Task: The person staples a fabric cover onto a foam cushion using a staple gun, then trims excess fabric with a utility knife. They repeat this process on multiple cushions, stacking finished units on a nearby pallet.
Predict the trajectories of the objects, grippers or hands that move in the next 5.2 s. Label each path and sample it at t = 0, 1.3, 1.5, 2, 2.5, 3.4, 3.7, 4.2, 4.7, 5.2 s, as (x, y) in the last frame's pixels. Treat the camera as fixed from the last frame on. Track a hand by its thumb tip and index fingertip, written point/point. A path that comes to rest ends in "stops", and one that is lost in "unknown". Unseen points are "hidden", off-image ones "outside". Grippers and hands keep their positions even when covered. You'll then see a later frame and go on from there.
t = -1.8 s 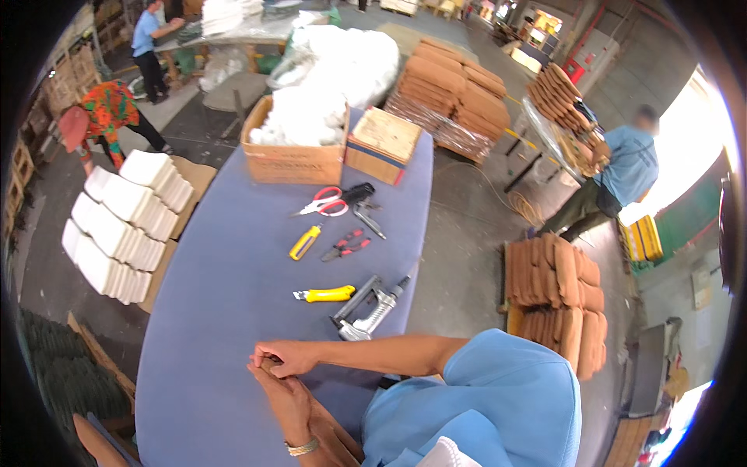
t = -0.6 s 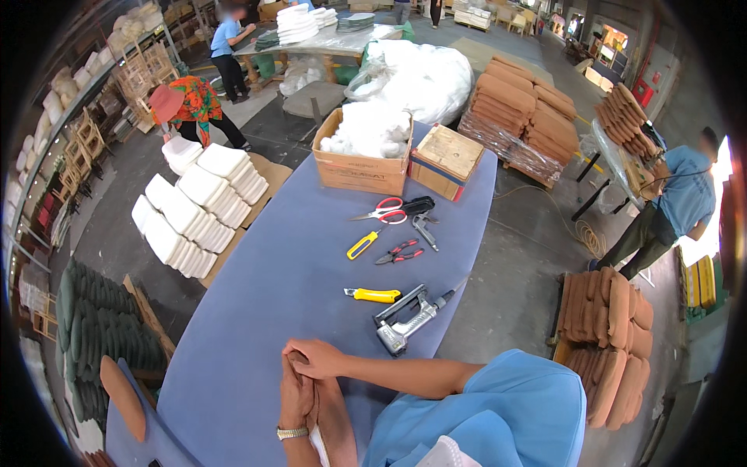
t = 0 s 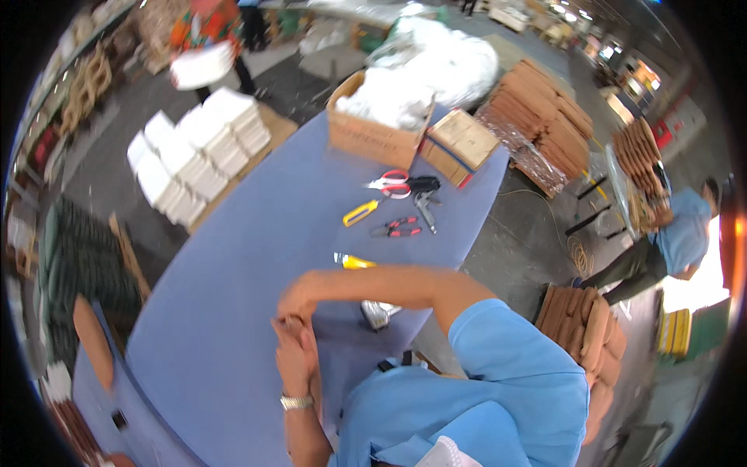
brown fabric-covered cushion: (315, 379) (294, 393) (296, 392) (300, 384) (295, 386) (296, 390) (295, 387) (296, 384) stops
silver pneumatic staple gun: (378, 313) (378, 313) (378, 313) (378, 313) (378, 313) (369, 298) (337, 316) stops
left hand: (306, 330)/(273, 318) (311, 326)/(286, 307) (315, 327)/(292, 307) (321, 327)/(297, 309) (316, 325)/(293, 307) (317, 325)/(294, 305) stops
right hand: (309, 325)/(290, 322) (301, 314)/(294, 299) (306, 315)/(298, 299) (315, 314)/(302, 297) (326, 307)/(318, 288) (381, 314)/(365, 289) (355, 325)/(329, 299) (351, 323)/(324, 300) (355, 325)/(325, 299) (356, 329)/(324, 300)

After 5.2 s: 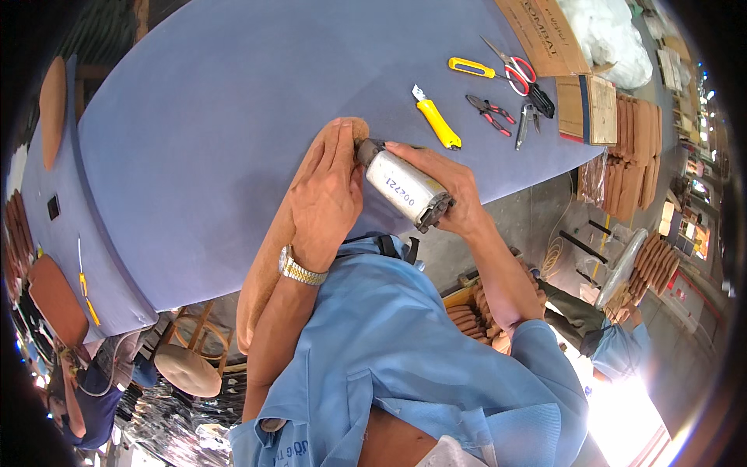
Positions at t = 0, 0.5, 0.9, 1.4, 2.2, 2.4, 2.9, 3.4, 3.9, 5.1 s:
brown fabric-covered cushion: (284, 224) (283, 224) (280, 221) (280, 221) (279, 221) (275, 221) (268, 220) (270, 218) (266, 217) (261, 227)
silver pneumatic staple gun: (404, 184) (402, 184) (405, 185) (401, 184) (399, 185) (395, 182) (385, 178) (386, 181) (386, 170) (397, 178)
left hand: (351, 170)/(344, 126) (349, 170)/(342, 125) (347, 166)/(340, 117) (346, 170)/(340, 122) (347, 171)/(341, 122) (343, 167)/(337, 120) (336, 163)/(329, 114) (335, 165)/(333, 116) (336, 161)/(331, 113) (335, 155)/(319, 113)
right hand: (404, 200)/(394, 142) (401, 201)/(391, 146) (400, 200)/(395, 147) (399, 201)/(390, 147) (395, 202)/(386, 146) (394, 199)/(380, 142) (381, 198)/(374, 142) (385, 199)/(372, 146) (383, 193)/(369, 132) (391, 194)/(382, 137)

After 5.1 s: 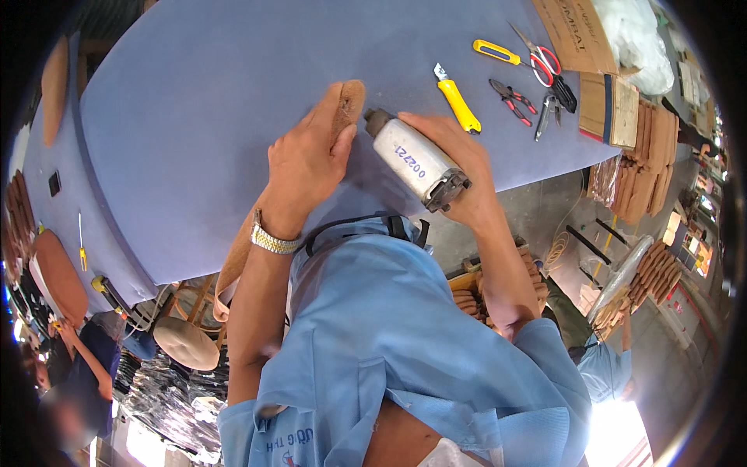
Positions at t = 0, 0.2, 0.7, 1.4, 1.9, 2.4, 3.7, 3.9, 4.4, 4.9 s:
brown fabric-covered cushion: (266, 204) (266, 201) (299, 215) (334, 215) (330, 221) (332, 217) (334, 214) (340, 217) (344, 218) (339, 212)
left hand: (349, 130)/(335, 86) (350, 132)/(331, 85) (386, 159)/(358, 109) (366, 137)/(360, 129) (363, 134)/(360, 119) (357, 155)/(348, 143) (371, 112)/(368, 97) (377, 112)/(378, 96) (394, 117)/(387, 100) (373, 126)/(382, 110)
right hand: (408, 176)/(404, 115) (428, 178)/(427, 130) (394, 123)/(381, 97) (391, 116)/(375, 106) (389, 121)/(375, 109) (389, 111)/(368, 101) (381, 100)/(372, 93) (389, 102)/(379, 94) (396, 105)/(389, 98) (398, 111)/(392, 106)

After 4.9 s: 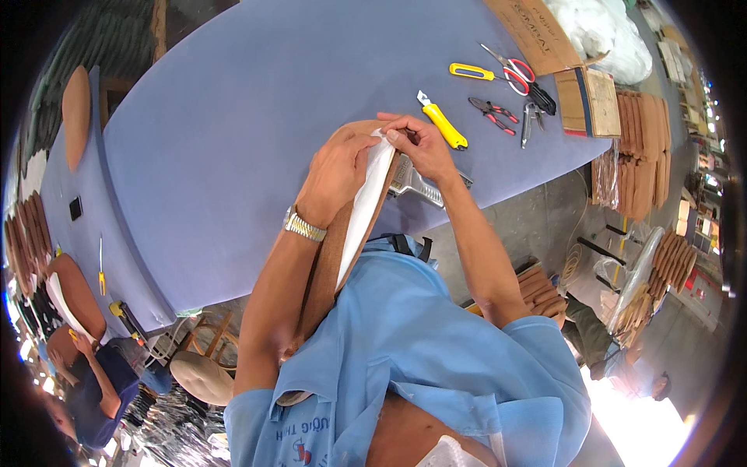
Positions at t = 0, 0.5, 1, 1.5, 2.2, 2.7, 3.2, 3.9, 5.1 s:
brown fabric-covered cushion: (344, 228) (339, 226) (339, 216) (342, 224) (339, 228) (330, 228) (324, 229) (320, 232) (305, 226)
left hand: (367, 148)/(373, 134) (372, 159)/(372, 142) (373, 134)/(373, 126) (378, 133)/(378, 124) (386, 145)/(388, 134) (391, 146)/(393, 137) (394, 147)/(394, 143) (395, 161)/(394, 150) (393, 161)/(398, 147)
right hand: (388, 135)/(383, 132) (378, 132)/(372, 131) (382, 123)/(374, 123) (387, 129)/(381, 125) (393, 139)/(390, 135) (398, 140)/(395, 137) (401, 146)/(397, 137) (398, 167)/(394, 152) (399, 164)/(397, 149)

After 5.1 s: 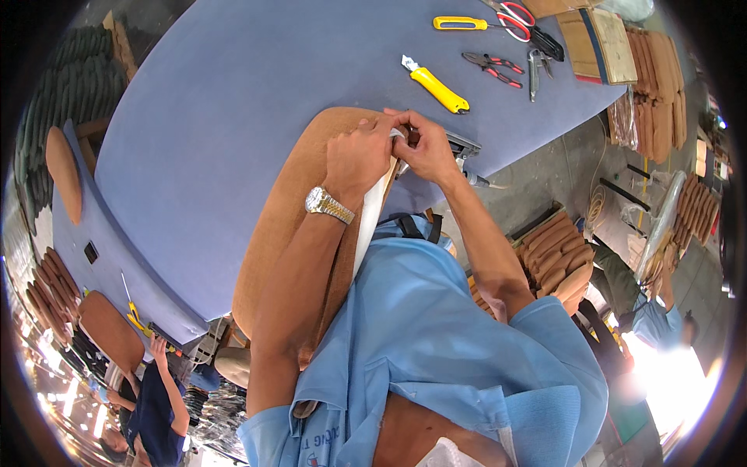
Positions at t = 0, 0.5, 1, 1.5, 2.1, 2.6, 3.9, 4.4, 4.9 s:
brown fabric-covered cushion: (306, 228) (304, 222) (313, 211) (325, 213) (310, 226) (306, 221) (302, 206) (289, 223) (253, 253)
left hand: (386, 140)/(388, 124) (385, 141)/(393, 124) (375, 138)/(372, 128) (368, 133)/(364, 123) (382, 134)/(378, 122) (384, 138)/(384, 121) (378, 139)/(369, 126) (277, 279)/(266, 273) (261, 288)/(263, 274)
right hand: (394, 141)/(389, 125) (397, 144)/(388, 129) (406, 132)/(386, 108) (401, 129)/(377, 101) (396, 135)/(386, 105) (398, 140)/(392, 115) (385, 136)/(379, 111) (341, 211)/(302, 167) (250, 268)/(187, 260)

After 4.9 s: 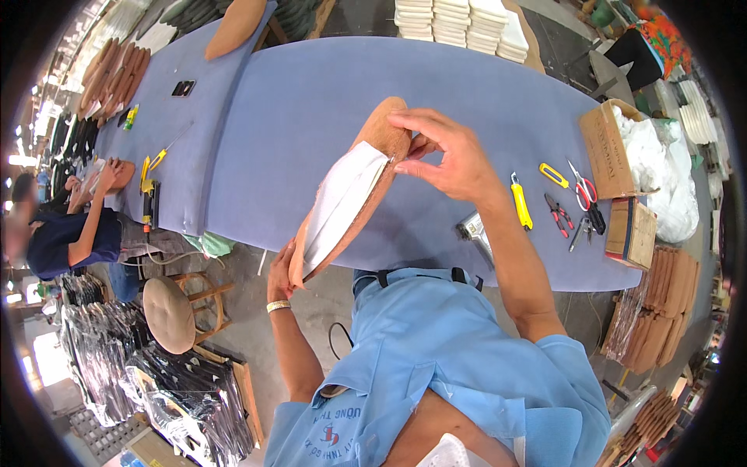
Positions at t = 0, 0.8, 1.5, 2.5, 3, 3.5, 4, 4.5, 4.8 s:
brown fabric-covered cushion: (348, 196) (345, 199) (392, 192) (385, 210) (364, 209) (356, 213) (370, 199) (326, 194) (353, 185)
left hand: (291, 243)/(297, 240) (283, 238)/(292, 235) (264, 191)/(303, 195) (271, 205)/(305, 205) (263, 223)/(296, 223) (292, 260)/(302, 258) (323, 247)/(313, 231) (316, 271)/(298, 257) (373, 279)/(342, 254)
right hand: (401, 170)/(390, 121) (398, 173)/(399, 130) (502, 171)/(499, 164) (326, 205)/(333, 201) (344, 198)/(346, 194) (338, 193)/(339, 188) (494, 179)/(490, 176) (521, 221)/(524, 219) (522, 206)/(538, 201)

